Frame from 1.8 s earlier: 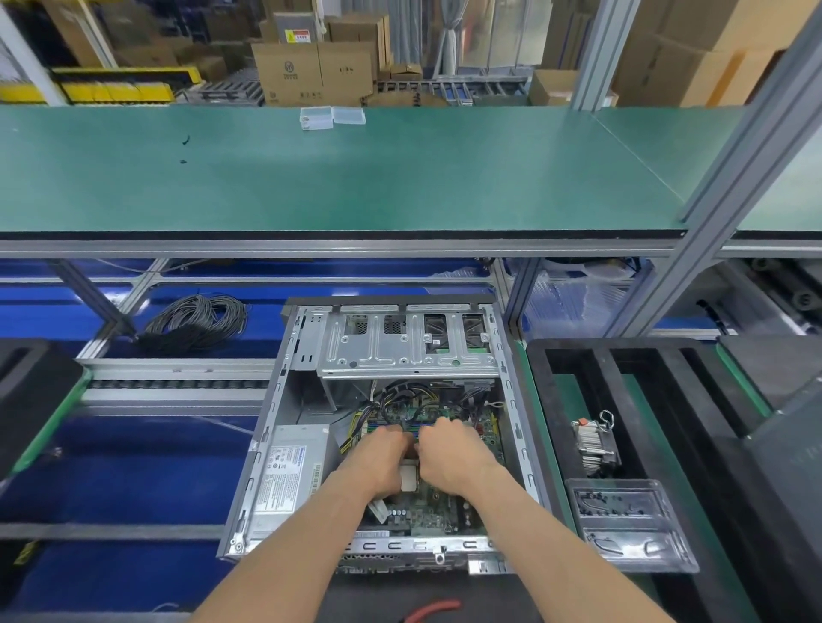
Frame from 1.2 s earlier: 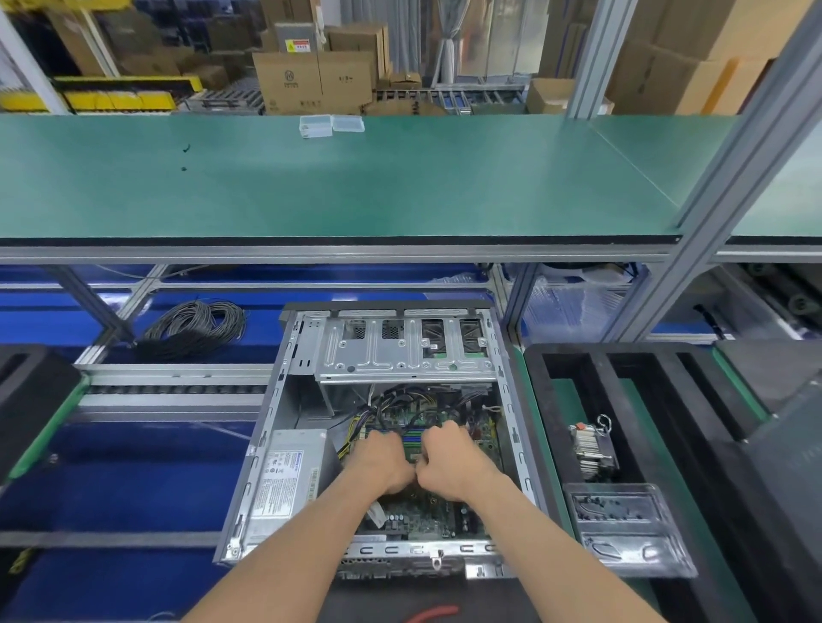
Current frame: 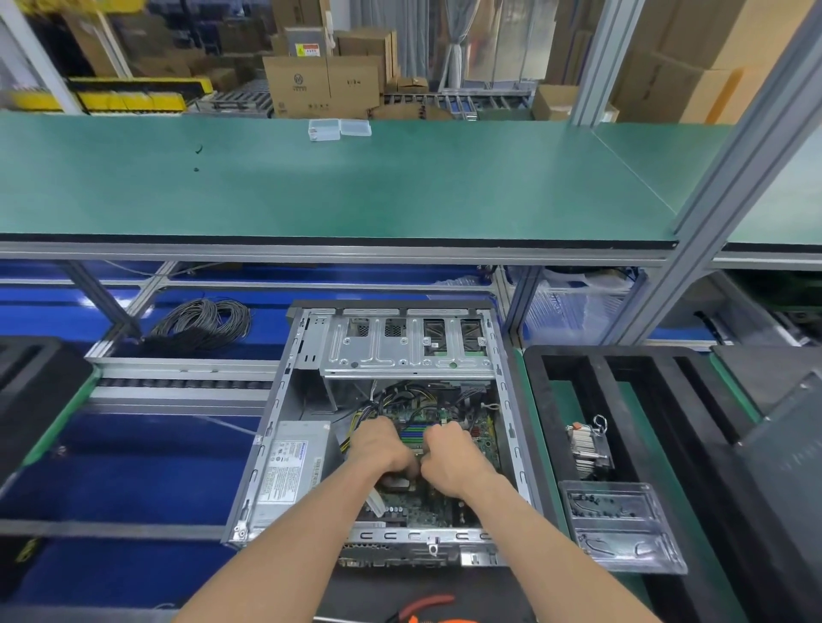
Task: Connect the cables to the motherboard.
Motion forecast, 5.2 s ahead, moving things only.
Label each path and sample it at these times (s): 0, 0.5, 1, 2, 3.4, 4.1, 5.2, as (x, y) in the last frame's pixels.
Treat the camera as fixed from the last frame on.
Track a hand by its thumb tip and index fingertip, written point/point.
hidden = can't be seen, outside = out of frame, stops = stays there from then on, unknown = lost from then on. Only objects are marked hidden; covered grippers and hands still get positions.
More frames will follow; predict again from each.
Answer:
square CPU chip: (399, 482) (421, 432) (485, 376) (522, 441) stops
left hand: (410, 474)/(396, 459) (427, 423)/(414, 425) (481, 369)/(482, 372) (486, 404)/(493, 403) (387, 430)/(401, 427) (379, 435)/(390, 435) (353, 427)/(367, 420)
right hand: (433, 453)/(433, 453) (410, 452)/(405, 408) (481, 394)/(483, 362) (535, 457)/(522, 425) (440, 435)/(434, 428) (428, 477)/(414, 482) (451, 435)/(443, 422)

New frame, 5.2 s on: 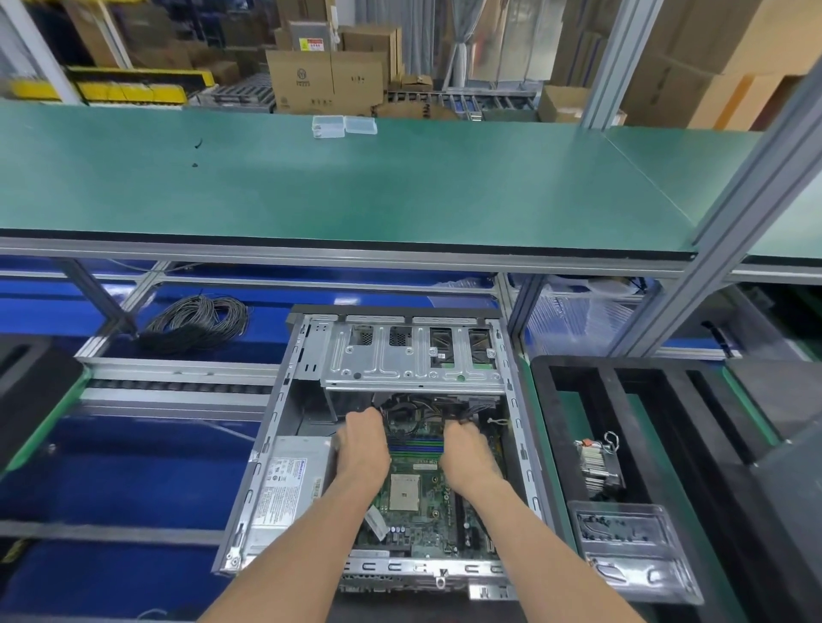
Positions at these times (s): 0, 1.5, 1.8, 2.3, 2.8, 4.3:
green RAM stick: (415, 444) (415, 444) (415, 444) (399, 435) (412, 445) (603, 536)
left hand: (355, 441)/(370, 434) (353, 425)/(364, 424) (368, 434)/(359, 433) (365, 429)/(355, 427) (374, 437)/(372, 441) (534, 426)/(524, 462)
right hand: (458, 452)/(449, 438) (459, 448)/(442, 419) (464, 447)/(443, 430) (458, 447)/(437, 414) (454, 451)/(443, 422) (586, 499)/(594, 513)

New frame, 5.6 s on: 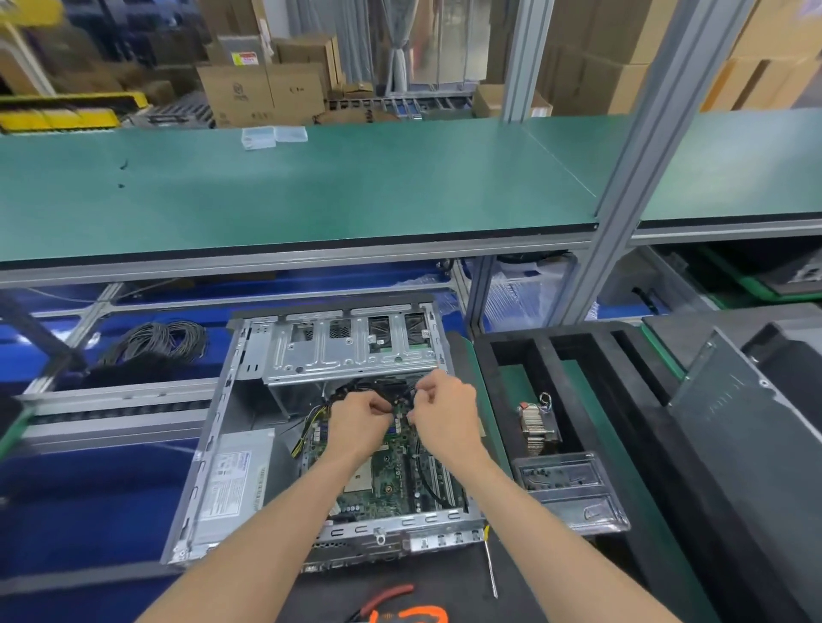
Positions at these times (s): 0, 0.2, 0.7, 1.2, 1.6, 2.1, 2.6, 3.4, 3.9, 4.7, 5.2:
short black cable with white label: (401, 403) hidden hidden hidden (409, 402) (402, 395) (399, 398) (411, 395) (415, 388) (414, 396) (381, 430)
left hand: (389, 413)/(394, 408) (392, 430)/(393, 437) (394, 467)/(409, 469) (399, 478)/(405, 473) (380, 419)/(378, 395) (406, 428)/(421, 430) (393, 416)/(406, 411) (419, 388)/(407, 397) (418, 377)/(413, 390) (422, 381)/(421, 389) (357, 406)/(364, 416)
right hand: (425, 388)/(417, 389) (408, 431)/(408, 434) (421, 437)/(407, 427) (413, 423)/(419, 405) (417, 430)/(422, 388) (413, 382)/(405, 401) (416, 384)/(400, 393) (407, 397)/(402, 405) (416, 406)/(411, 390) (409, 409)/(400, 394) (409, 421)/(398, 404)

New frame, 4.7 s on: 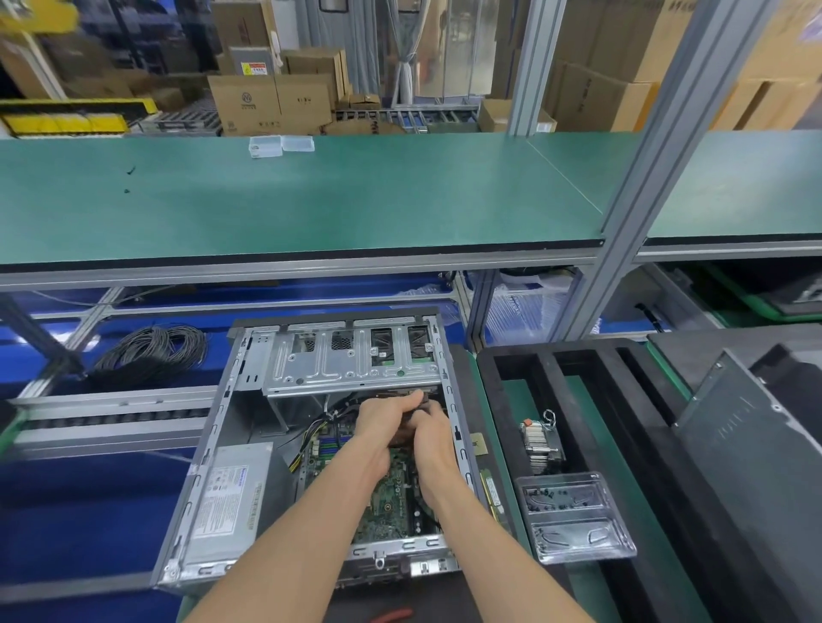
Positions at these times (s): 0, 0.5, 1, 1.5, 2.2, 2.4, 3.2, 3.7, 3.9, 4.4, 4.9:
short black cable with white label: (416, 411) (382, 446) (392, 446) (397, 432) (417, 431) (423, 428) (418, 434) (422, 432) (427, 432) stops
left hand: (425, 396)/(424, 404) (358, 420)/(365, 431) (392, 462)/(400, 452) (389, 407)/(396, 426) (374, 453)/(409, 436) (405, 429)/(428, 432) (418, 440)/(421, 427) (413, 433)/(407, 440) (408, 438)/(407, 443) stops
right hand: (411, 424)/(402, 409) (410, 437)/(399, 419) (415, 442)/(398, 435) (408, 443)/(429, 406) (424, 442)/(433, 423) (426, 439)/(434, 422) (427, 447)/(441, 436) (425, 451)/(432, 439) (423, 450)/(442, 433) (425, 449)/(441, 432) (426, 444)/(443, 432)

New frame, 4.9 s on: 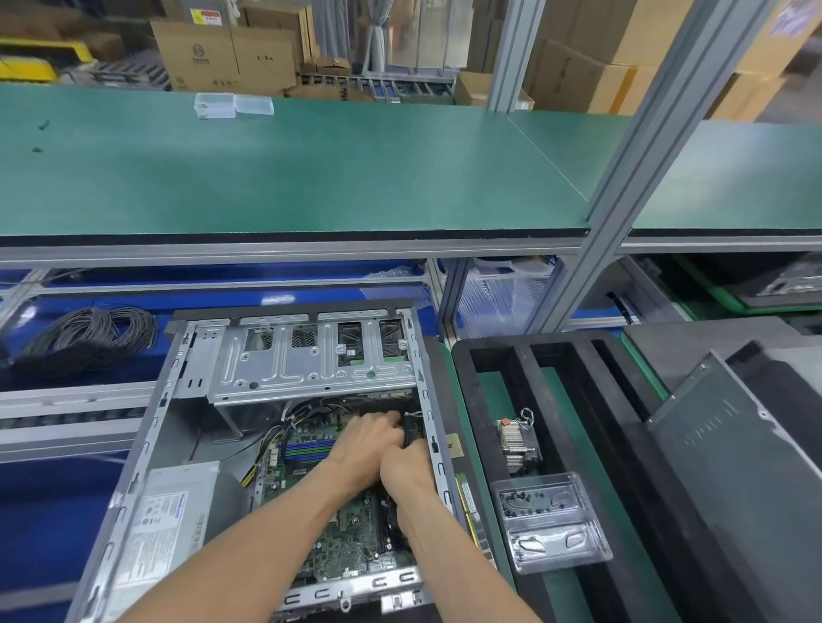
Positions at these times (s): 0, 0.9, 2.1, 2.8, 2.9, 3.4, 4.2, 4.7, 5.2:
short black cable with white label: (405, 435) (385, 435) (441, 372) (564, 496) (570, 517) (570, 599) stops
long black internal cable: hidden hidden (394, 527) (394, 527) (394, 527) (394, 527) (394, 527) (387, 521) (383, 505)
left hand: (384, 446)/(380, 450) (383, 437)/(382, 442) (427, 380)/(446, 407) (591, 532)/(593, 532) (600, 559)/(601, 561) (600, 581)/(602, 583) (392, 445)/(397, 446) (391, 469)/(382, 494) (354, 510)/(367, 487)
right hand: (399, 453)/(418, 437) (395, 448)/(416, 431) (452, 411)/(443, 392) (623, 509)/(620, 493) (636, 538)/(628, 528) (632, 599)/(633, 590) (428, 455)/(422, 442) (416, 462)/(405, 454) (411, 457)/(397, 452)

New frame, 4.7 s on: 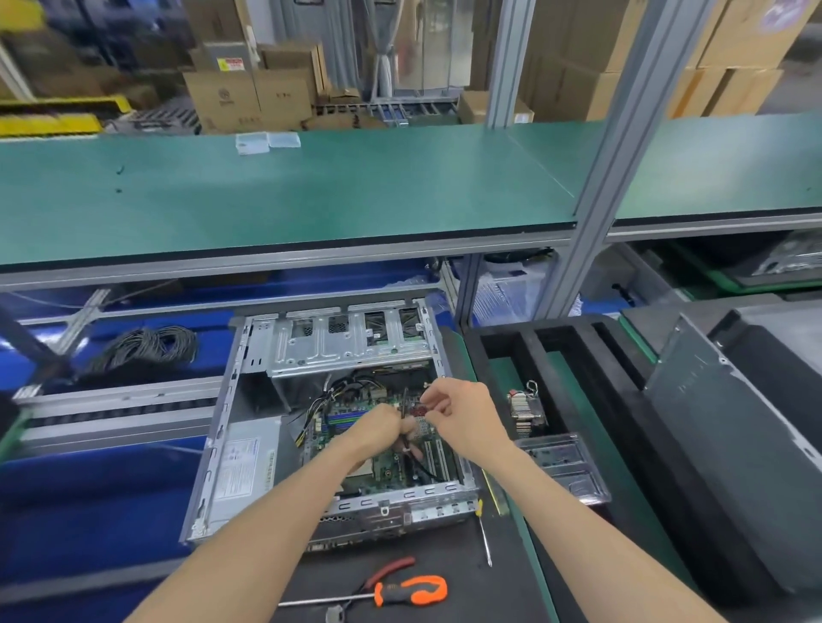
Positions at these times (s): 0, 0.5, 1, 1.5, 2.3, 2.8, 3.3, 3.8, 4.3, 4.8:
long black internal cable: (412, 455) (409, 452) (392, 437) (370, 418) (358, 438) (349, 420) (358, 437) (366, 452) (351, 454) (354, 449)
left hand: (414, 423)/(408, 441) (386, 460)/(395, 444) (372, 397)/(379, 422) (367, 414)/(389, 427) (342, 401)/(329, 400) (332, 370)/(346, 388) (323, 423)/(308, 407) (326, 399)/(326, 397) (334, 406)/(334, 395) (337, 403)/(334, 393)
right hand: (433, 411)/(424, 404) (429, 408)/(417, 404) (404, 413)/(394, 408) (363, 446)/(341, 431) (378, 442)/(379, 451) (394, 441)/(392, 437) (415, 425)/(400, 420) (407, 429)/(396, 409) (400, 432)/(388, 405) (381, 433)/(374, 405)

